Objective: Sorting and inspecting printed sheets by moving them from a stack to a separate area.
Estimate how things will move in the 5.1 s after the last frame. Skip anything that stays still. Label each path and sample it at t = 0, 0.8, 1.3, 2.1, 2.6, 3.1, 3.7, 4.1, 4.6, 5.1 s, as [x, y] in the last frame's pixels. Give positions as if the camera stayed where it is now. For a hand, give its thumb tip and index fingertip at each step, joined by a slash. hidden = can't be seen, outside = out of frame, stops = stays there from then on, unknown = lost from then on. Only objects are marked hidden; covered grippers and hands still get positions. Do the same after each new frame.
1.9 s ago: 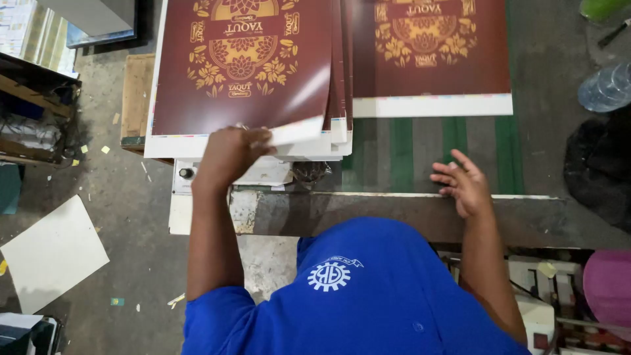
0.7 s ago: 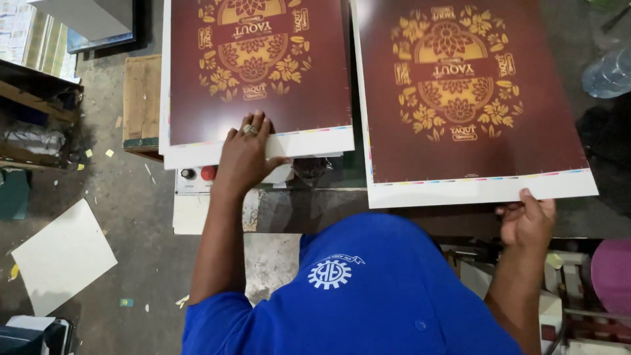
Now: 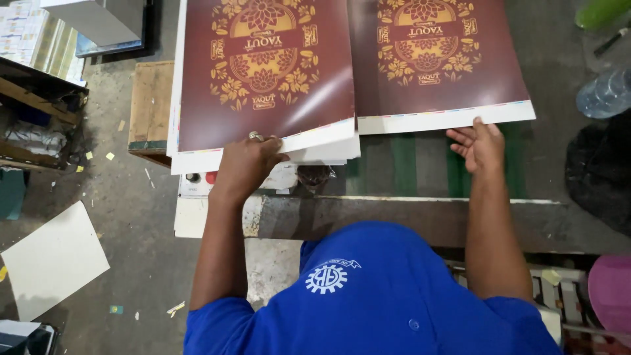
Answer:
maroon and gold printed sheet: [426, 33] [485, 19] hidden hidden hidden hidden hidden hidden hidden hidden
maroon and gold printed sheet: [263, 43] [361, 47] [457, 91] [435, 29] [435, 29] hidden hidden hidden hidden hidden
maroon and gold printed sheet: hidden [233, 53] [267, 34] [295, 49] [389, 56] [454, 99] [435, 65] [432, 27] [432, 27] hidden
maroon and gold printed sheet: hidden hidden hidden [263, 28] [263, 28] [263, 28] [268, 34] [277, 34] [357, 65] [453, 93]
left hand: [283, 154]/[274, 144] [378, 182]/[376, 154] [295, 154]/[293, 129] [339, 167]/[335, 151] [350, 150]/[345, 129] [311, 150]/[303, 119] [298, 114]/[288, 120] [316, 133]/[318, 122] [365, 162]/[360, 143] [308, 135]/[299, 117]
right hand: [478, 119]/[471, 118] [438, 159]/[437, 149] [514, 197]/[519, 190] [434, 170]/[432, 157] [470, 173]/[476, 162] [521, 211]/[526, 203] [497, 159]/[501, 153] [449, 165]/[449, 153] [456, 169]/[455, 159] [532, 207]/[538, 195]

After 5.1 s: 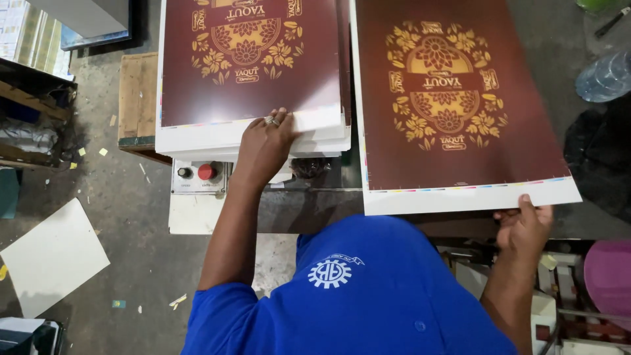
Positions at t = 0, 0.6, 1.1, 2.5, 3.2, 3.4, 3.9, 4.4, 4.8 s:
maroon and gold printed sheet: [442, 83] [420, 57] [435, 18] hidden hidden hidden hidden hidden hidden
maroon and gold printed sheet: [246, 18] [247, 30] [296, 53] [427, 75] [449, 25] [449, 25] hidden hidden hidden
maroon and gold printed sheet: hidden hidden [179, 55] [257, 30] [306, 56] [330, 57] [436, 80] [427, 90] [416, 44]
maroon and gold printed sheet: hidden hidden hidden hidden [184, 53] [184, 53] [184, 53] [244, 26] [253, 45]
left hand: [297, 133]/[287, 115] [290, 125]/[287, 124] [381, 179]/[370, 164] [294, 121]/[290, 114] [394, 191]/[386, 171] [373, 175]/[368, 152] [301, 146]/[288, 113] [278, 114]/[275, 106] [308, 136]/[303, 130]
right hand: [524, 194]/[530, 182] [487, 154]/[491, 146] [402, 182]/[395, 166] [490, 174]/[498, 165] [400, 177]/[393, 163] [434, 165]/[430, 155] [518, 192]/[519, 184] [503, 194]/[506, 185] [480, 140]/[477, 133]

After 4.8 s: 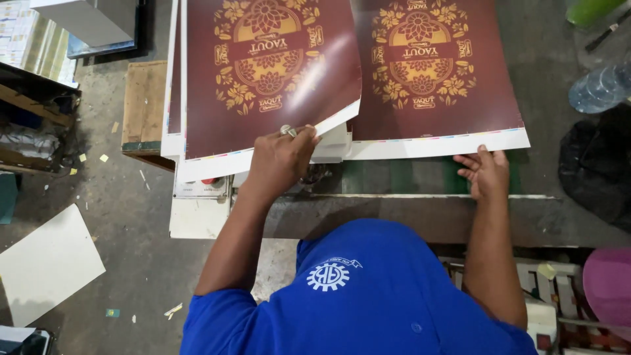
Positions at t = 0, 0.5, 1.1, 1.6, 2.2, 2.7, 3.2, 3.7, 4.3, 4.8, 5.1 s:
maroon and gold printed sheet: [421, 52] [438, 20] hidden hidden hidden hidden hidden hidden hidden hidden hidden
maroon and gold printed sheet: [268, 46] [302, 64] [423, 77] [438, 98] outside outside outside hidden hidden hidden hidden
maroon and gold printed sheet: hidden [191, 53] [191, 53] [261, 29] [260, 57] [325, 75] [430, 97] [421, 89] outside stops
maroon and gold printed sheet: hidden hidden hidden hidden [153, 68] [153, 68] [241, 39] [253, 41] [220, 94] [370, 92] [416, 109]
maroon and gold printed sheet: hidden hidden hidden hidden hidden hidden hidden hidden [170, 72] [170, 72] [240, 41]
left hand: [316, 137]/[311, 132] [393, 184]/[380, 176] [311, 145]/[297, 112] [293, 119]/[292, 114] [333, 163]/[329, 155] [341, 159]/[341, 151] [306, 152]/[297, 126] [297, 129]/[295, 123] [377, 188]/[368, 180] [311, 155]/[296, 125] [295, 147]/[289, 127]
right hand: [483, 147]/[480, 140] [403, 184]/[394, 170] [503, 191]/[508, 181] [502, 202]/[507, 195] [447, 171]/[448, 159] [444, 171]/[443, 163] [519, 207]/[524, 195] [497, 189]/[502, 180] [400, 191]/[394, 175] [485, 196]/[488, 185] [505, 216]/[509, 207]

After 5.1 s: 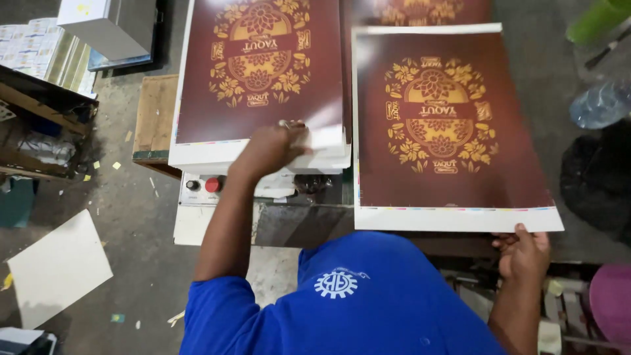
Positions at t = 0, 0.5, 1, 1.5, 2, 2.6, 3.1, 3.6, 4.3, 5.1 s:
maroon and gold printed sheet: [437, 111] [435, 105] [447, 26] [447, 26] [447, 26] hidden hidden hidden hidden hidden
maroon and gold printed sheet: [259, 46] [272, 54] [282, 65] [352, 85] [437, 107] [432, 104] [437, 56] [437, 56] hidden hidden
maroon and gold printed sheet: hidden hidden [189, 78] [189, 78] [189, 78] [282, 51] [311, 64] [392, 81] [456, 113] [434, 60]
maroon and gold printed sheet: hidden hidden hidden hidden hidden hidden [208, 59] [208, 59] [273, 36] [301, 53]
left hand: [308, 150]/[303, 131] [299, 135]/[298, 128] [347, 163]/[343, 156] [358, 170]/[350, 162] [307, 156]/[298, 128] [318, 143]/[316, 136] [366, 174]/[362, 166] [351, 156]/[350, 142] [301, 122]/[301, 112] [348, 159]/[343, 152]
right hand: [518, 224]/[522, 214] [505, 221]/[507, 213] [465, 192]/[465, 181] [450, 191]/[448, 181] [517, 221]/[520, 214] [500, 214]/[504, 206] [446, 191]/[446, 176] [478, 193]/[480, 184] [527, 225]/[532, 218] [483, 182]/[491, 174]

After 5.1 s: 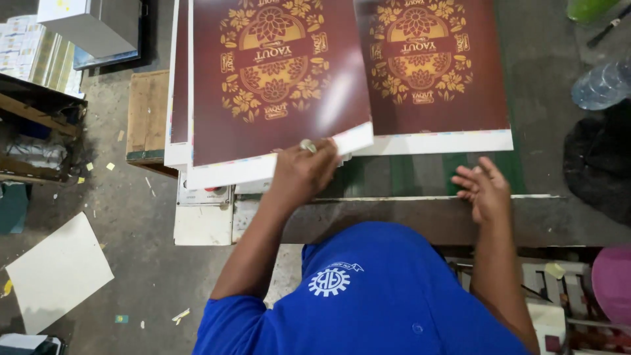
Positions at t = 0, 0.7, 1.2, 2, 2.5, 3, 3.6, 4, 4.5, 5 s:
maroon and gold printed sheet: [273, 53] [378, 75] [439, 100] [415, 44] outside outside hidden hidden hidden hidden
maroon and gold printed sheet: [179, 74] [179, 74] [247, 34] [261, 43] [310, 67] [414, 81] [444, 94] [412, 50] [427, 22] hidden
maroon and gold printed sheet: hidden hidden hidden hidden [191, 56] [191, 56] [240, 34] [258, 49] [298, 70] [394, 72]
left hand: [336, 156]/[332, 149] [332, 138]/[326, 131] [300, 146]/[296, 122] [314, 137]/[311, 130] [394, 192]/[384, 184] [317, 152]/[301, 112] [290, 115]/[287, 105] [323, 138]/[320, 129] [394, 192]/[382, 182] [315, 150]/[298, 111]
right hand: [477, 168]/[485, 160] [482, 183]/[483, 175] [526, 207]/[531, 195] [488, 142]/[488, 136] [407, 176]/[397, 168] [505, 192]/[507, 182] [515, 202]/[518, 194] [481, 139]/[479, 133] [401, 189]/[393, 170] [497, 184]/[502, 172]

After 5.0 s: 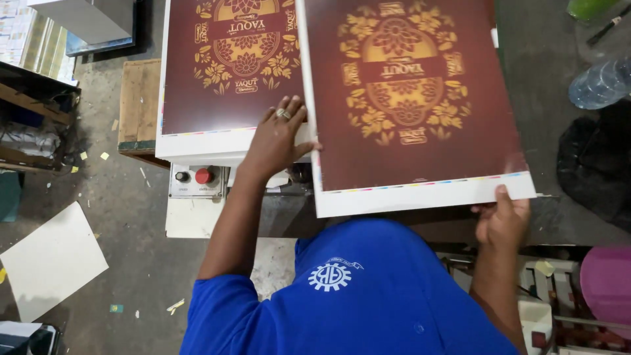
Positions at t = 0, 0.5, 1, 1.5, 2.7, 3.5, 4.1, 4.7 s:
maroon and gold printed sheet: [402, 70] [433, 102] [418, 53] [436, 24] hidden hidden hidden hidden
maroon and gold printed sheet: [245, 27] [248, 28] [248, 35] [308, 64] [424, 94] [441, 24] hidden hidden
maroon and gold printed sheet: hidden hidden hidden [187, 61] [249, 30] [313, 66] [426, 86] [423, 92]
maroon and gold printed sheet: hidden hidden hidden hidden hidden [187, 51] [187, 51] [256, 33]
left hand: [320, 146]/[304, 106] [301, 125]/[297, 113] [296, 127]/[293, 115] [400, 191]/[388, 175] [291, 113]/[291, 104] [396, 200]/[387, 181] [317, 152]/[303, 112] [306, 125]/[304, 117]
right hand: [500, 185]/[506, 173] [524, 205]/[531, 193] [488, 154]/[489, 146] [413, 180]/[400, 173] [494, 202]/[497, 191] [410, 174]/[402, 164] [514, 198]/[518, 187] [494, 194]/[497, 188]

